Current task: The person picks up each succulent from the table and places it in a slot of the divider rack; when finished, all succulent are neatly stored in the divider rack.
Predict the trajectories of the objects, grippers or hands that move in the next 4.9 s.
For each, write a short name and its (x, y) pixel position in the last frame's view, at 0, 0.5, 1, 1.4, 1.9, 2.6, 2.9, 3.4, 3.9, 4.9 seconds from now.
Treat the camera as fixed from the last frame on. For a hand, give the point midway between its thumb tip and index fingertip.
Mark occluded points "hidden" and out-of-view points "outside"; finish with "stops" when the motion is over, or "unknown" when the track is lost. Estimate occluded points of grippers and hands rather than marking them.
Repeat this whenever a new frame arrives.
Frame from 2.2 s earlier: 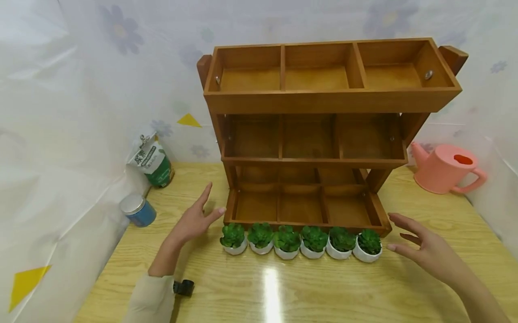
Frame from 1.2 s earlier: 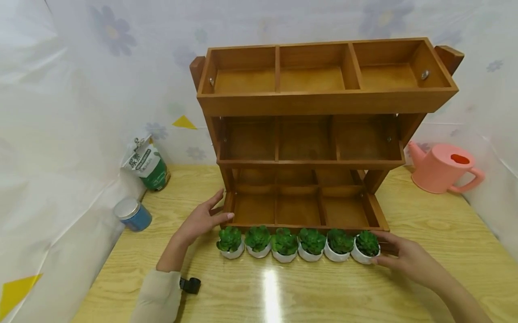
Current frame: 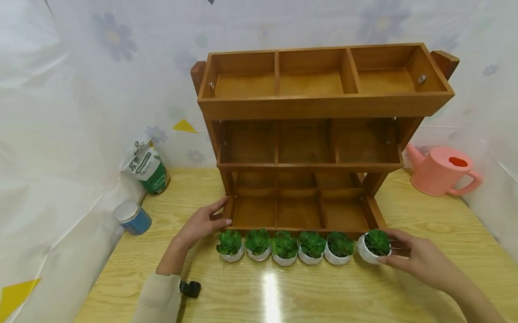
succulent in white pot: (374, 247) (377, 232) (373, 218) (359, 212) (352, 210) (345, 213) stops
right hand: (380, 244) (384, 231) (380, 217) (368, 209) (357, 209) (349, 212) (350, 211) (352, 210) (365, 204) (360, 235)

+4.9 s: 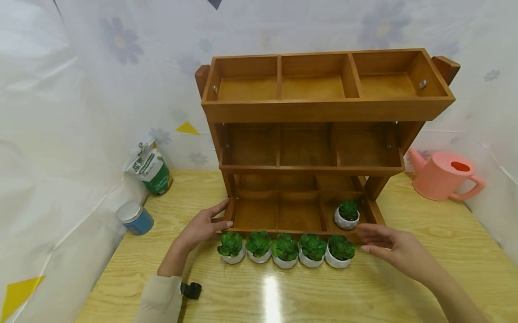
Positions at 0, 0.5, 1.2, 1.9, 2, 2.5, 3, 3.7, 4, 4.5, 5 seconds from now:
succulent in white pot: (339, 251) (339, 251) (339, 251) (340, 252) (342, 250) (344, 239) (326, 217) (302, 204) (297, 204) (294, 208) (296, 208)
right hand: (361, 238) (351, 246) (345, 252) (343, 251) (345, 250) (349, 237) (333, 216) (307, 203) (301, 203) (298, 206) (304, 201)

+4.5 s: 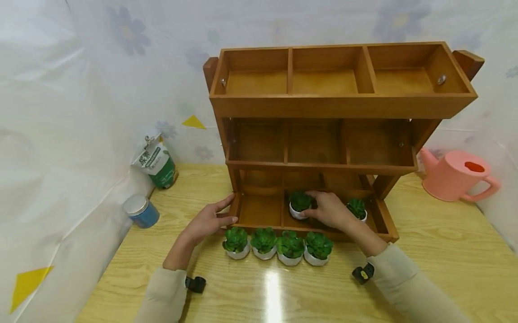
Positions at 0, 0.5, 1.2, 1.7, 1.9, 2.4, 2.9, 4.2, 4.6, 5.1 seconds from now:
succulent in white pot: (317, 249) (317, 249) (317, 249) (317, 249) (317, 249) (317, 249) (317, 249) (320, 251) (323, 247) (324, 235)
right hand: (304, 204) (311, 199) (329, 209) (342, 233) (342, 240) (336, 246) (329, 247) (323, 250) (327, 246) (330, 234)

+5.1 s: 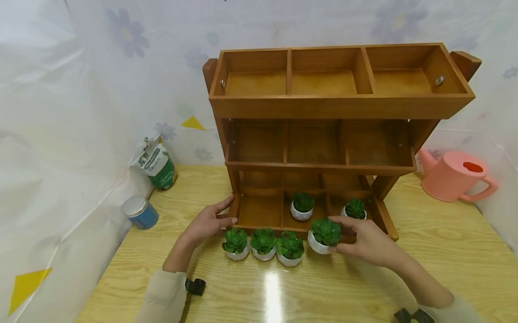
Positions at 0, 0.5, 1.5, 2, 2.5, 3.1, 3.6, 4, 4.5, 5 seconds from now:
succulent in white pot: (324, 236) (313, 221) (274, 202) (261, 203) (255, 205) (259, 207) stops
right hand: (330, 235) (317, 220) (279, 200) (265, 199) (259, 203) (260, 204) (269, 198) (288, 200) (302, 226) (305, 244)

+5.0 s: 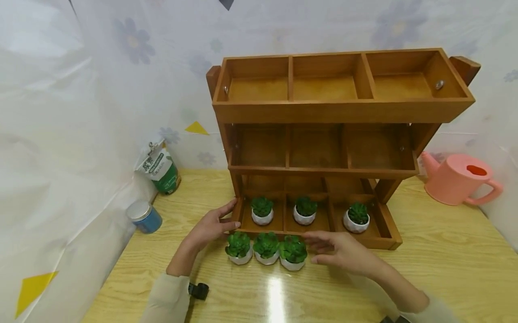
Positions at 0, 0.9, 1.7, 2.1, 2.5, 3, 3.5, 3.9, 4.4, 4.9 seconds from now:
succulent in white pot: (293, 253) (292, 254) (299, 253) (314, 241) (337, 216) (365, 190) (386, 150) (385, 140) (376, 141) (382, 143)
right hand: (308, 247) (297, 254) (299, 253) (315, 242) (340, 219) (370, 194) (390, 155) (387, 140) (377, 135) (382, 133)

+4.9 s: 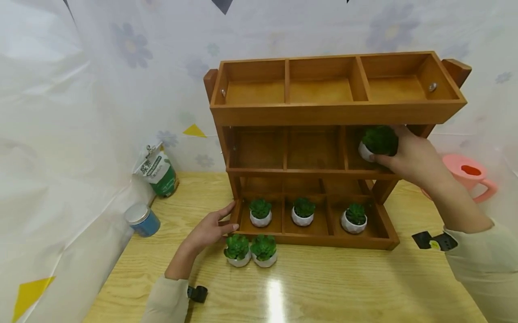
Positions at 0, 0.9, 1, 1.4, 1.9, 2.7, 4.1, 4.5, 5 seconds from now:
succulent in white pot: (378, 144) (379, 155) stops
succulent in white pot: (264, 251) (264, 251) (264, 251) (264, 251) (264, 251) (264, 251) (262, 255) (266, 256) (279, 246)
right hand: (377, 134) (369, 174) (361, 184) (327, 207) (296, 236) (277, 251) (264, 256) (268, 256) (281, 246)

